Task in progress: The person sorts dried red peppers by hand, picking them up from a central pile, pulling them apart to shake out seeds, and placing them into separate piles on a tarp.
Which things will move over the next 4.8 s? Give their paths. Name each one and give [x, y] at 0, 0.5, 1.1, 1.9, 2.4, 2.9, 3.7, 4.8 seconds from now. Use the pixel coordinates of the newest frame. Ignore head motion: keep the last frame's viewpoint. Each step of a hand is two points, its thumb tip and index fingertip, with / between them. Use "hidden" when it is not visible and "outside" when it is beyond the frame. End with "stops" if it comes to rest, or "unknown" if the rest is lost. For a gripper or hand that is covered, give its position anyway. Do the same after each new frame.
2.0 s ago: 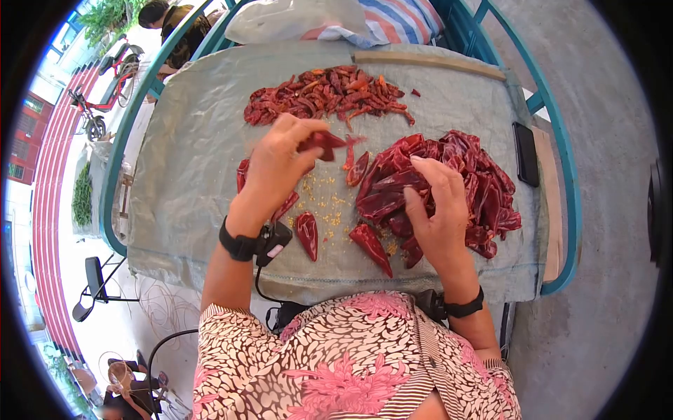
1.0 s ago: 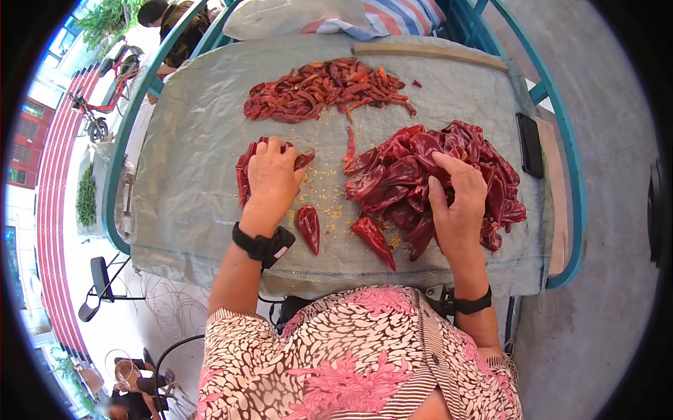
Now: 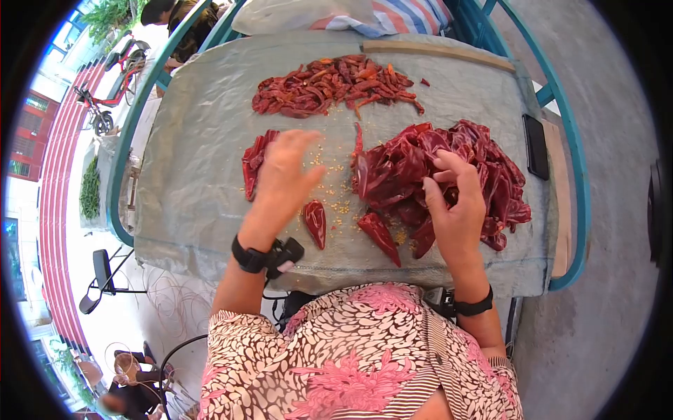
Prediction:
pointed glossy red pepper: [380, 237] [380, 237] [380, 237] [380, 237] [380, 237] [380, 237] [374, 229] [405, 201]
short dark red pepper: [314, 223] [314, 223] [314, 223] [314, 223] [314, 223] [314, 223] [338, 224] [301, 192]
bunch of dried red peppers: [256, 163] [284, 150] [375, 191] [382, 191] [390, 173] stops
tapered dark red pepper: [292, 191] [292, 191] [292, 191] [292, 191] [292, 191] [292, 191] [320, 234] hidden
conical maroon pepper: [345, 185] [320, 185] hidden hidden [330, 181] [325, 171] hidden hidden
left hand: [318, 166]/[315, 130] [290, 160]/[290, 131] [355, 197]/[374, 174] [362, 196]/[370, 177] [321, 187]/[331, 161] [317, 171]/[322, 158] [325, 214]/[326, 202] [296, 204]/[287, 201]
right hand: [429, 182]/[440, 154] [414, 190]/[414, 162] [398, 200]/[395, 171] [398, 199]/[400, 165] [468, 171]/[479, 144] [458, 182]/[459, 162] [384, 251]/[396, 238] [399, 231]/[404, 224]

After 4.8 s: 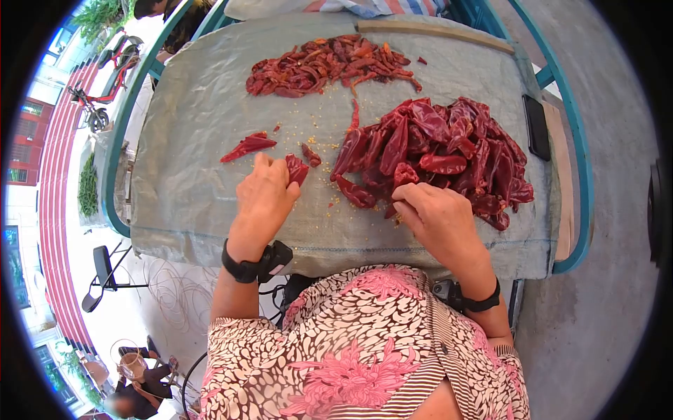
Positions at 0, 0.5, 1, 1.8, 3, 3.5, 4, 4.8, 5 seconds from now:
short dark red pepper: [297, 170] [322, 159] [309, 189] stops
slender bright red pepper: [248, 147] [248, 147] [248, 147] [250, 140] [323, 153] hidden hidden hidden hidden
small dark red pepper piece: [311, 155] [311, 155] [311, 155] [311, 155] [309, 136] hidden hidden [308, 148] [308, 148]
broad flat red pepper: hidden hidden hidden hidden [351, 147] [340, 147] [324, 196] stops
narrow red pepper: hidden hidden hidden hidden hidden hidden hidden [301, 145] [275, 137]
left hand: [292, 184]/[282, 181] [299, 169]/[289, 165] [246, 189]/[246, 176] [246, 160]/[240, 145] [337, 159]/[336, 138] [327, 148]/[327, 146] [311, 158]/[313, 146] [294, 161]/[293, 140] [272, 148]/[265, 127]
right hand: [399, 208]/[404, 200] [393, 213]/[395, 207] [391, 214]/[393, 207] [392, 217]/[394, 208] [392, 222]/[389, 211] [394, 221]/[391, 210] [394, 220]/[392, 210] [432, 187]/[434, 160] [432, 187]/[435, 160]

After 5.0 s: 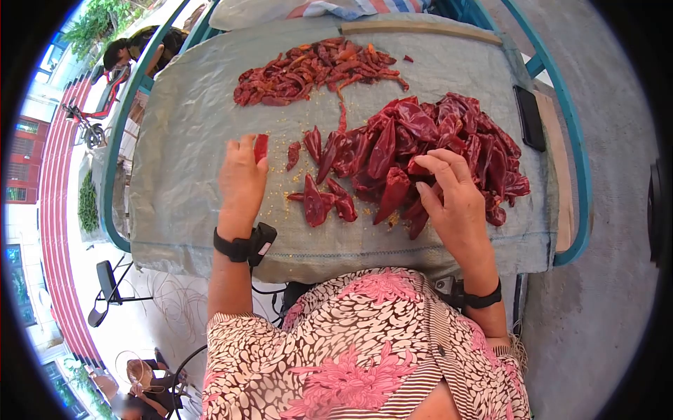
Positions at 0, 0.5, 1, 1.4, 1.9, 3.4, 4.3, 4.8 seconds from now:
oblong smooth red pepper: [421, 167] [417, 169] [416, 172] [421, 169] [393, 174] [280, 150] stops
broad flat red pepper: [314, 202] [314, 202] [314, 202] [314, 202] [314, 202] [314, 202] [294, 194] hidden
long maroon pepper: [328, 157] [328, 157] [328, 157] [326, 144] [272, 122] stops
left hand: [261, 158]/[253, 138] [274, 148]/[276, 127] [281, 146]/[285, 135] [325, 155]/[316, 141] [358, 193]/[362, 150] [300, 200]/[304, 161] [288, 200]/[285, 185] [314, 192]/[315, 176]
right hand: [422, 188]/[422, 160] [414, 191]/[410, 165] [417, 183]/[409, 160] [426, 174]/[421, 160] [411, 185]/[416, 170] [357, 224]/[348, 207] [365, 215]/[356, 205] [361, 219]/[348, 210]

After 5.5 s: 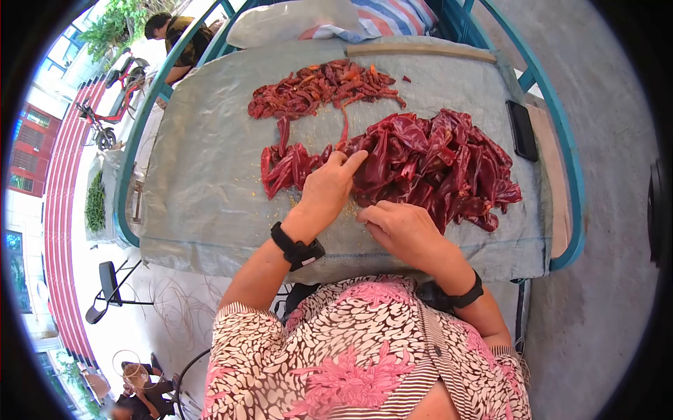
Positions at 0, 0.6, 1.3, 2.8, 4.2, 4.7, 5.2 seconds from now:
left hand: [351, 176]/[361, 153] [316, 166]/[317, 137] [353, 194]/[351, 178] [314, 173]/[313, 157] [317, 194]/[304, 169] [336, 189]/[329, 164] [321, 174]/[298, 148]
right hand: [372, 226]/[365, 219] [386, 218]/[376, 189] [370, 205]/[362, 177] [377, 188]/[363, 177] [400, 153]/[402, 127] [404, 134]/[413, 123] [377, 152]/[376, 125]

